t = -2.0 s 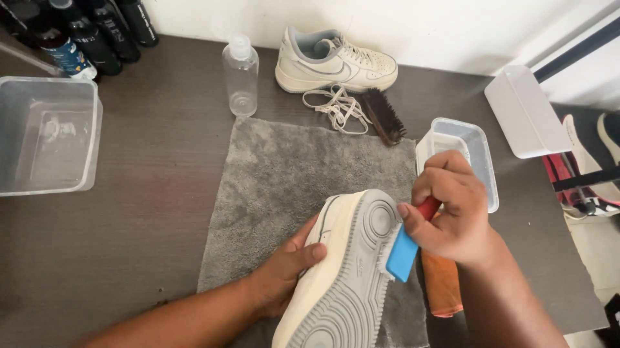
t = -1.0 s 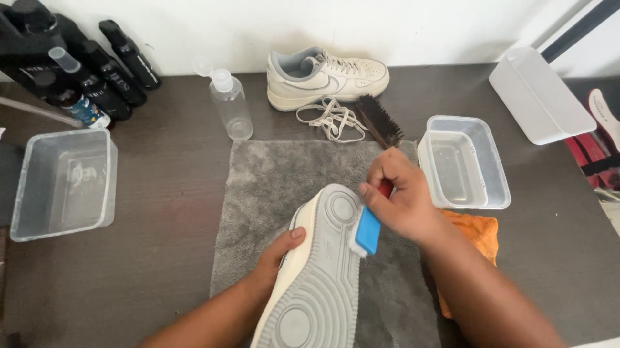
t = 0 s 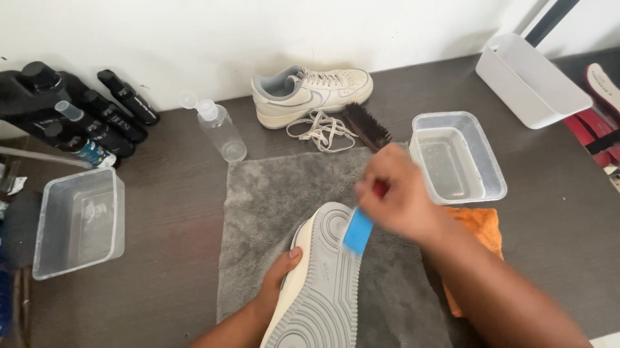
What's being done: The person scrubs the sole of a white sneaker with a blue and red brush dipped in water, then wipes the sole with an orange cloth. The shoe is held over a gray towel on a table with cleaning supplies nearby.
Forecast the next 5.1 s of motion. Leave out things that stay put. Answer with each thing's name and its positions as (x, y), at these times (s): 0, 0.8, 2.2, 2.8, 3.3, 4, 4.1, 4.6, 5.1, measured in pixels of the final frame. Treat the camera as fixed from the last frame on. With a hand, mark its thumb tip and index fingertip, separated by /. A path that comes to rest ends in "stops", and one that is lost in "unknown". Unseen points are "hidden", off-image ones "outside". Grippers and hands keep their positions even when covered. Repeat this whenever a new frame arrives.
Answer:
blue and red scrub brush: (368, 208) (350, 265) (356, 276) (348, 294) (355, 255) (363, 246) (367, 223) (357, 276) (371, 214)
left hand: (300, 249)/(321, 263) (302, 253)/(332, 254) (296, 261)/(326, 244) (295, 263)/(315, 229) (297, 261)/(320, 240) (300, 263)/(323, 237) (298, 262)/(322, 243) (303, 267)/(323, 232) (299, 263)/(321, 233)
right hand: (362, 182)/(375, 194) (331, 239)/(349, 244) (340, 246)/(353, 254) (331, 270)/(345, 270) (345, 223)/(358, 235) (349, 214)/(366, 232) (362, 193)/(375, 205) (336, 249)/(356, 251) (363, 187)/(377, 199)

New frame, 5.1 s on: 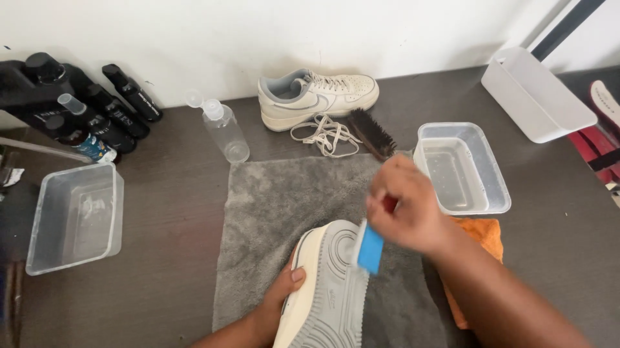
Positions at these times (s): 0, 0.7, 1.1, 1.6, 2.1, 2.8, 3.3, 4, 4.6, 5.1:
blue and red scrub brush: (378, 223) (380, 221) (376, 226) (366, 278) (384, 222) (383, 220) (363, 283) (363, 282) (372, 225) (365, 275)
left hand: (302, 270)/(323, 240) (306, 271)/(322, 236) (305, 271)/(325, 234) (308, 274)/(323, 235) (305, 271)/(319, 237) (306, 275)/(326, 237) (308, 274)/(326, 238) (312, 274)/(324, 236) (313, 278)/(328, 239) (317, 282)/(333, 239)
right hand: (371, 195)/(385, 208) (373, 193)/(388, 204) (372, 196)/(387, 209) (355, 246)/(366, 257) (379, 193)/(398, 204) (379, 193)/(395, 205) (351, 244)/(365, 257) (348, 244)/(363, 259) (355, 203)/(381, 215) (338, 254)/(360, 256)

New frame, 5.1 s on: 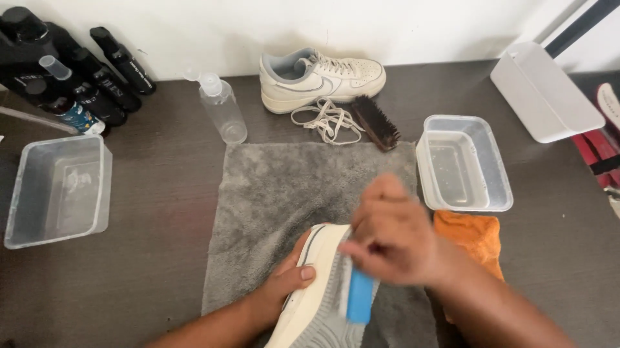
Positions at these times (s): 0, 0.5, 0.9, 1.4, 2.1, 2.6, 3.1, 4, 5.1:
blue and red scrub brush: (365, 269) (378, 212) (373, 226) (368, 256) (368, 240) (371, 222) (362, 250) (363, 252) (364, 259)
right hand: (339, 245)/(361, 248) (367, 181)/(390, 198) (363, 196)/(386, 215) (349, 228)/(372, 239) (354, 203)/(375, 224) (365, 184)/(381, 207) (346, 221)/(369, 235) (353, 224)/(372, 235) (354, 229)/(372, 239)

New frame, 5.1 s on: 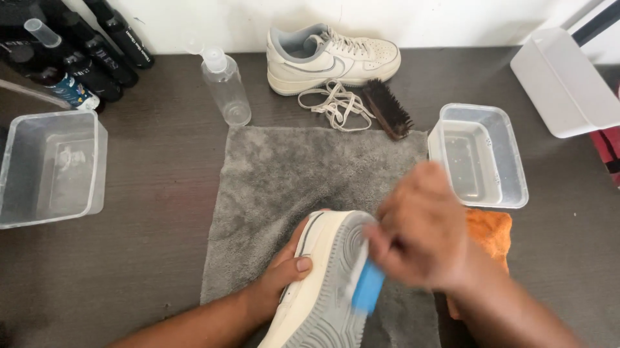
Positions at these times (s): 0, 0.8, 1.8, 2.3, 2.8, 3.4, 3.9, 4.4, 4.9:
white sneaker with gray sole: (322, 288) (318, 287) (321, 291) (316, 291) (317, 291) (321, 291) (321, 291) (333, 292) (329, 297)
blue and red scrub brush: (378, 259) (374, 289) (384, 263) (367, 301) (381, 276) (385, 251) (383, 270) (400, 212) (383, 262)
left hand: (308, 263)/(328, 213) (300, 265)/(324, 213) (297, 260)/(320, 211) (297, 261)/(321, 210) (302, 264)/(325, 213) (310, 265)/(333, 218) (310, 265)/(330, 216) (314, 267)/(334, 221) (321, 271)/(338, 223)
right hand: (369, 227)/(386, 238) (360, 254)/(379, 260) (377, 230)/(401, 239) (360, 274)/(377, 272) (369, 248)/(386, 252) (373, 220)/(394, 230) (371, 232)/(386, 246) (390, 176)/(409, 198) (360, 239)/(384, 243)

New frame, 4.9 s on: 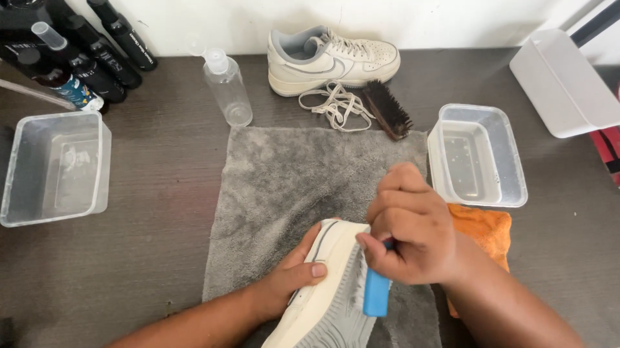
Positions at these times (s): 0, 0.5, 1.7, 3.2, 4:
white sneaker with gray sole: (329, 295) (336, 297) (329, 304) (317, 306) (312, 301)
blue and red scrub brush: (383, 259) (390, 239) (377, 272) (352, 305) (357, 307)
right hand: (359, 236)/(383, 240) (374, 206)/(393, 226) (362, 245)/(377, 252) (339, 276)/(360, 281) (323, 308)/(353, 311)

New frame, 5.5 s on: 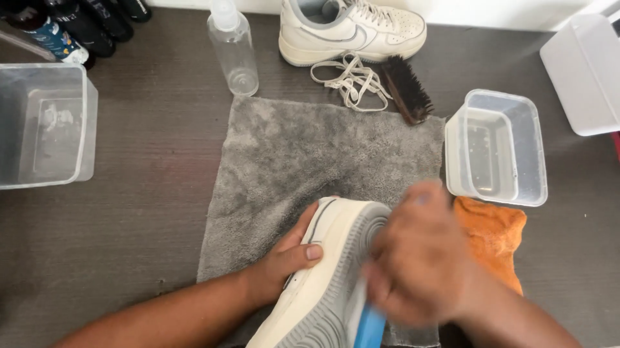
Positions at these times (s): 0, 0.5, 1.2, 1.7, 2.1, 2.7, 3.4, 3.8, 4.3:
white sneaker with gray sole: (321, 286) (323, 285) (322, 286) (338, 285) (328, 286) (289, 241) (296, 239) (292, 245) (289, 242)
blue and red scrub brush: (379, 300) (376, 290) (376, 292) (397, 246) (388, 282) (415, 166) (361, 156) (363, 170) (363, 170)
left hand: (318, 250)/(335, 199) (321, 252)/(337, 200) (324, 252)/(338, 203) (330, 253)/(343, 206) (329, 256)/(345, 207) (263, 184)/(312, 197) (274, 180)/(309, 176) (274, 182)/(312, 182) (268, 182)/(298, 185)
right hand: (368, 269)/(389, 274) (367, 264)/(383, 266) (364, 263)/(383, 267) (395, 201)/(413, 226) (385, 233)/(402, 251) (430, 136)/(406, 164) (360, 170)/(366, 159) (373, 188)/(377, 175) (539, 245)/(549, 240)

